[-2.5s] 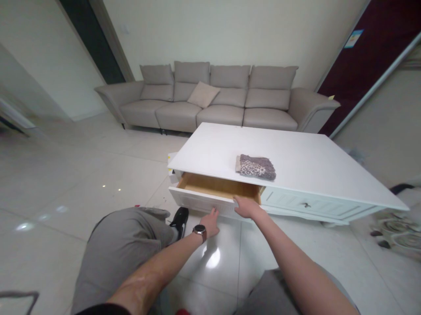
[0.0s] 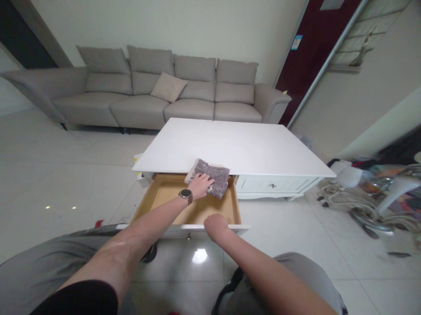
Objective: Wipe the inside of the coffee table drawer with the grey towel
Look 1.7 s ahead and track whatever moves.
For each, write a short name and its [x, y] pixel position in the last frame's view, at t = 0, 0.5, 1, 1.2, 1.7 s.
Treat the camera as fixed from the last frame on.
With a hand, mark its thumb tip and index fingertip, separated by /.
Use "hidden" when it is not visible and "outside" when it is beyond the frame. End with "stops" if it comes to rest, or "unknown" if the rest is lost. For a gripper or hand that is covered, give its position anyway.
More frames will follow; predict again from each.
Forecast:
grey patterned towel: [210, 178] [196, 201] [219, 195] [216, 195] [169, 192]
left hand: [205, 189]/[213, 183] [193, 217]/[204, 196] [224, 207]/[230, 193] [218, 205]/[223, 190] [169, 201]/[172, 187]

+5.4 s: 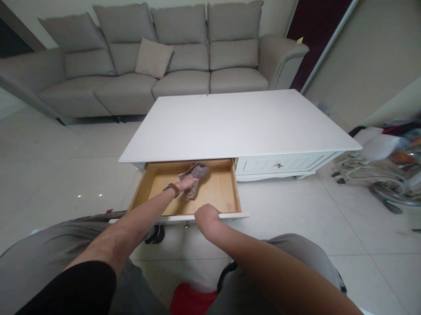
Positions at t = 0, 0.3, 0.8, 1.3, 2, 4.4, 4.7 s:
grey patterned towel: hidden [232, 174] [236, 187] [207, 186] [166, 184] [149, 179] [151, 177]
right hand: [204, 217]/[200, 217] [204, 217]/[201, 216] [199, 218]/[195, 214] [190, 221]/[187, 215] [190, 226]/[187, 215] [190, 225]/[187, 219] [191, 226]/[187, 219]

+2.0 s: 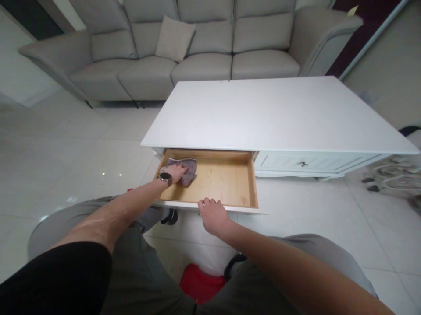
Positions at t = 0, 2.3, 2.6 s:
grey patterned towel: [182, 171] [167, 165] [169, 162]
left hand: [183, 174]/[188, 167] [169, 175]/[177, 168] [172, 169]/[175, 163]

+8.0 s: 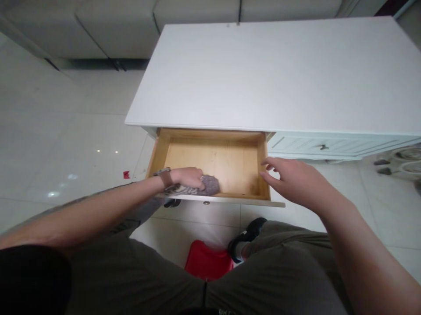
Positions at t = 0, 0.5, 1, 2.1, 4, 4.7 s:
grey patterned towel: [203, 186] [235, 189] [176, 155] [196, 160] [214, 140] [236, 143]
white-fronted wooden drawer: [207, 191] [207, 191] [207, 191] hidden hidden [194, 190]
left hand: [203, 190]/[199, 190] [232, 195]/[229, 193] [179, 160]/[181, 155] unknown
right hand: [263, 172]/[263, 167] [258, 172]/[258, 167] [256, 184]/[256, 177] [193, 181]/[192, 158] [210, 148]/[202, 146] [229, 148]/[237, 142]

